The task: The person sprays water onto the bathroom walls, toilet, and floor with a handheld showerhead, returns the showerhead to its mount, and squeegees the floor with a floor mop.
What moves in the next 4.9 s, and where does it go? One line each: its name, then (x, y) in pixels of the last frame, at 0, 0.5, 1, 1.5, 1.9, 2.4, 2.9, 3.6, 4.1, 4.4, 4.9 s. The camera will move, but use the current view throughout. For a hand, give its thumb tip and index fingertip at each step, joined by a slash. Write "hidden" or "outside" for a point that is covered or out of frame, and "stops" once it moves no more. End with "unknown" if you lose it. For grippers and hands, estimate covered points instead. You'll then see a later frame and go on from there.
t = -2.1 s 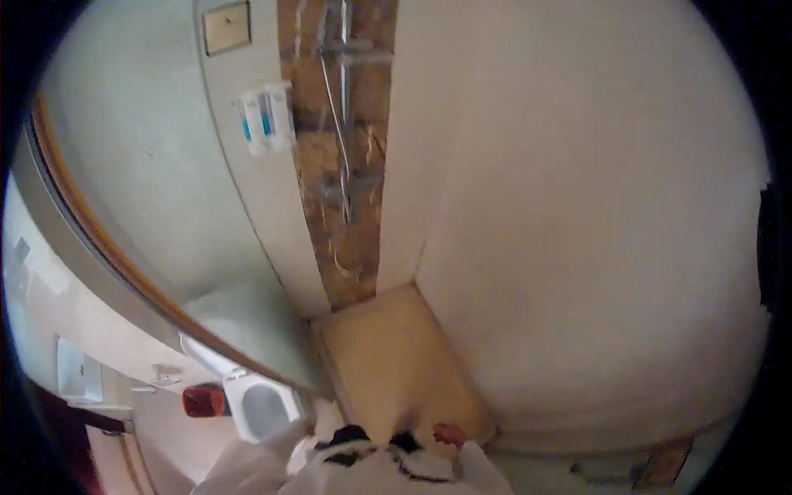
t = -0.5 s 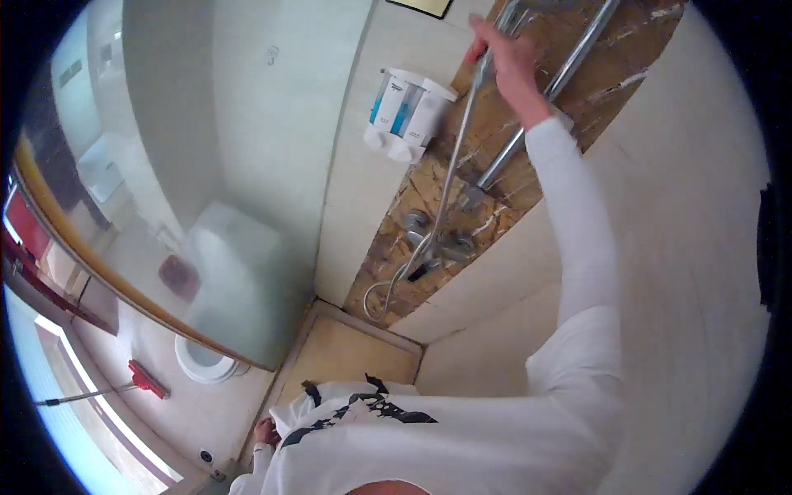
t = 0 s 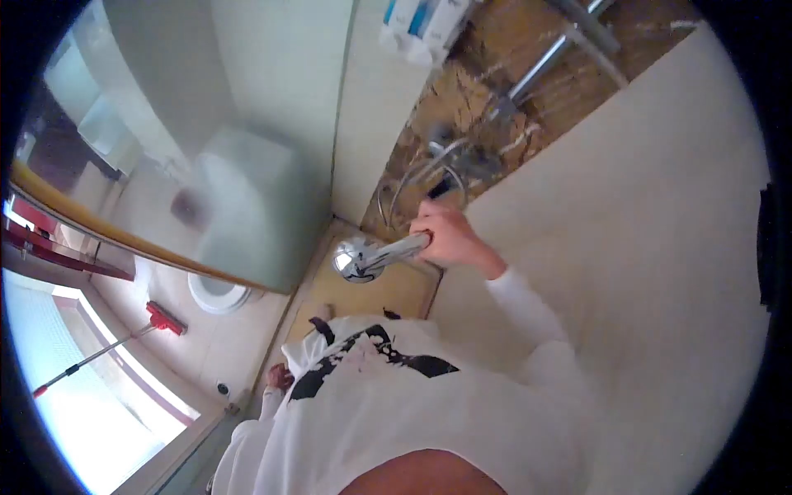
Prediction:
chrome handheld showerhead: (375, 256) (376, 236) (420, 178) (443, 182) (442, 186) (427, 225) (388, 259) (307, 367) (293, 424) (271, 364) (243, 322)
left hand: (288, 369)/(287, 364) (284, 364)/(285, 358) (285, 367)/(289, 367) (297, 376)/(295, 373) (300, 369)/(299, 367) (313, 394)/(313, 391) (319, 425)/(320, 421) (322, 461)/(322, 456) (335, 467)/(335, 463) (345, 466)/(345, 462) (331, 459)/(331, 455)
right hand: (418, 252)/(416, 235) (394, 270)/(401, 253) (419, 206)/(430, 206) (438, 214)/(449, 213) (430, 226)/(439, 219) (429, 249)/(439, 244) (404, 276)/(406, 265) (323, 355)/(318, 352) (304, 409)/(300, 407) (294, 372)/(294, 366) (263, 344)/(270, 335)

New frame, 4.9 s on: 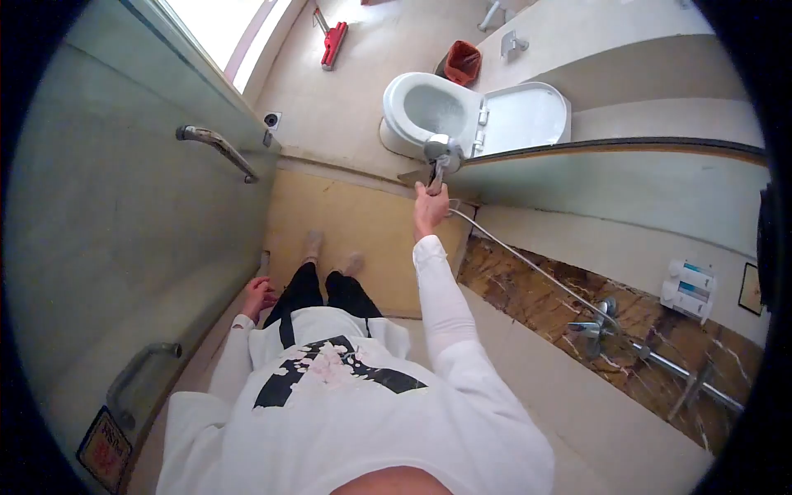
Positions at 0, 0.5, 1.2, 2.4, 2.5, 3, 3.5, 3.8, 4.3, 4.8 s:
chrome handheld showerhead: (441, 161) (428, 149) (368, 135) outside outside outside outside outside outside outside
left hand: (266, 283)/(268, 279) (254, 285)/(255, 282) (247, 276)/(249, 272) (250, 275)/(250, 270) (251, 274)/(252, 269) (249, 271)/(251, 267) (247, 267)/(248, 265) (241, 268)/(242, 266) (231, 260)/(234, 259) (233, 251)/(236, 247)
right hand: (419, 185)/(430, 193) (398, 173)/(407, 177) (342, 171)/(354, 172) outside outside outside outside outside (367, 8)/(371, 14) (388, 33)/(401, 34)

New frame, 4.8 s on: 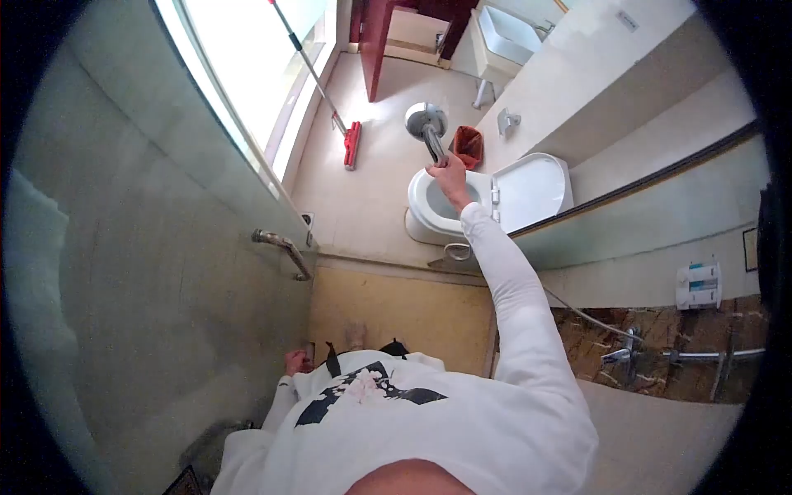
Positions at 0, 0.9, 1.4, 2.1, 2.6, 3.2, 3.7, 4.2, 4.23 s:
chrome handheld showerhead: (429, 130) (396, 170) (419, 253) (379, 294) (500, 349) (477, 428) (495, 444) (525, 367) (529, 363)
left hand: (303, 352)/(304, 348) (299, 349)/(302, 354) (301, 354)/(301, 351) (306, 346)/(307, 343) (305, 345)/(307, 341) (329, 329)/(330, 326) (324, 328)/(325, 323) (321, 320)/(323, 315) (320, 320)/(321, 316)
right hand: (427, 168)/(437, 167) (403, 207)/(413, 204) (411, 284)/(421, 285) (381, 320)/(391, 318) (475, 355)/(477, 359) (466, 417)/(459, 422) (489, 426)/(482, 427) (508, 378)/(513, 381) (510, 374)/(515, 376)

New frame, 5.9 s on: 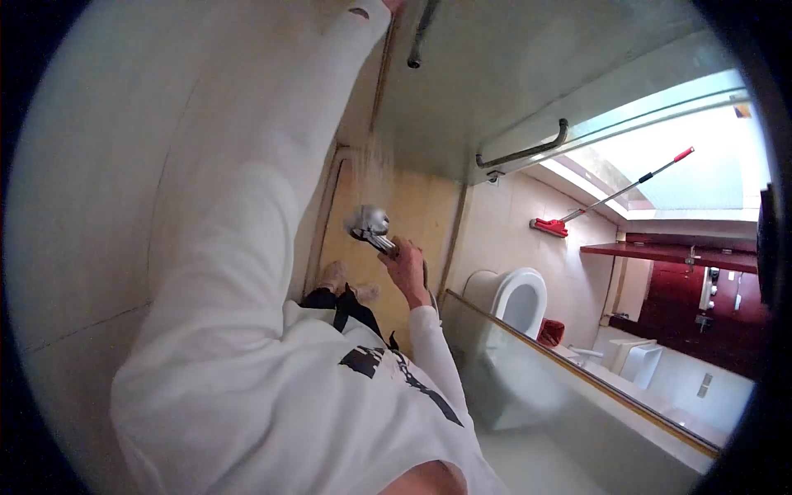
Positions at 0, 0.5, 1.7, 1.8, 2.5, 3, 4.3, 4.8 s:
chrome handheld showerhead: (372, 230) (322, 196) (340, 200) (340, 197) (342, 157) (344, 138) (369, 124) (474, 73)
frosted glass shower door: (532, 80) (553, 80) (590, 215) (590, 216) (585, 211) (585, 207) (588, 197) (533, 129)
left hand: outside (470, 45)/(438, 33) (543, 301)/(568, 276) (541, 302)/(565, 277) (545, 305)/(563, 276) (544, 301)/(564, 274) (544, 299)/(563, 274) (518, 326)/(554, 261)
right hand: (383, 259)/(392, 249) (338, 244)/(347, 235) (338, 240)/(353, 236) (338, 237)/(353, 234) (344, 199)/(358, 192) (344, 178)/(357, 168) (359, 169)/(375, 162) (437, 107)/(448, 117)

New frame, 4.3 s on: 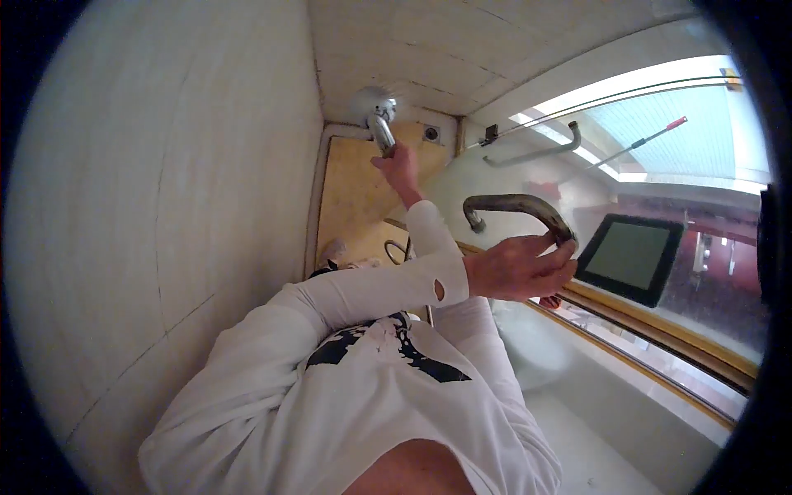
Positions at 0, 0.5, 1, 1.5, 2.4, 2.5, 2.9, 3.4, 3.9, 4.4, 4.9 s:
chrome handheld showerhead: (379, 119) (480, 70) (518, 38) (552, 42) (556, 57) (558, 59) (556, 54) (537, 34) (527, 26) (512, 27) (484, 25)
frosted glass shower door: (588, 204) (573, 188) stops
left hand: (552, 282)/(567, 264) (538, 309)/(564, 266) (476, 321)/(494, 307) (474, 289)/(490, 272) (475, 279)/(490, 265) (476, 279)/(492, 265) (468, 278)/(481, 267) (472, 287)/(491, 275) (474, 295)/(496, 283) stops
right hand: (373, 162)/(387, 155) (446, 103)/(456, 112) (481, 58)/(484, 67) (513, 56)/(521, 64) (520, 57)/(526, 60) (521, 61)/(529, 63) (517, 54)/(519, 62) (509, 42)/(518, 49) (500, 41)/(510, 48) (486, 46)/(497, 53) (471, 53)/(473, 59)

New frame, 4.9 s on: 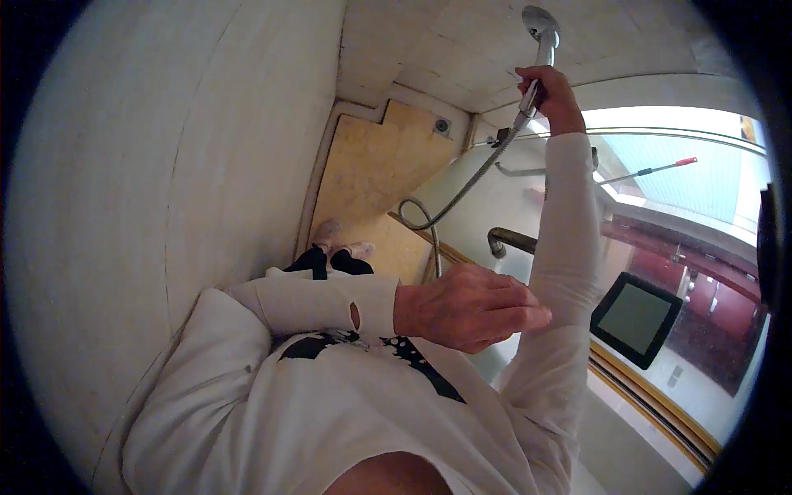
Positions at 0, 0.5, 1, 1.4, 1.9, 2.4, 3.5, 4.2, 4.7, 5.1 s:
chrome handheld showerhead: (543, 43) (452, 80) (348, 152) (352, 144) (348, 138) (364, 138) (428, 324) (470, 311) stops
frosted glass shower door: (609, 235) (609, 235) (609, 235) (609, 235) (609, 235) (609, 235) (661, 361) (594, 184) (534, 97) (503, 45)
left hand: (517, 325)/(541, 317) (519, 325)/(540, 322) (512, 327)/(532, 322) (512, 333)/(538, 333) (511, 337)/(529, 336) (508, 369)/(527, 372) (628, 384)/(661, 399) (645, 229)/(731, 132) unknown
right hand: (524, 68)/(523, 73) (430, 123)/(442, 121) (356, 188)/(365, 176) (369, 181)/(372, 170) (362, 177)/(364, 166) (370, 182)/(375, 172) (414, 326)/(426, 321) (442, 327)/(451, 333) stops

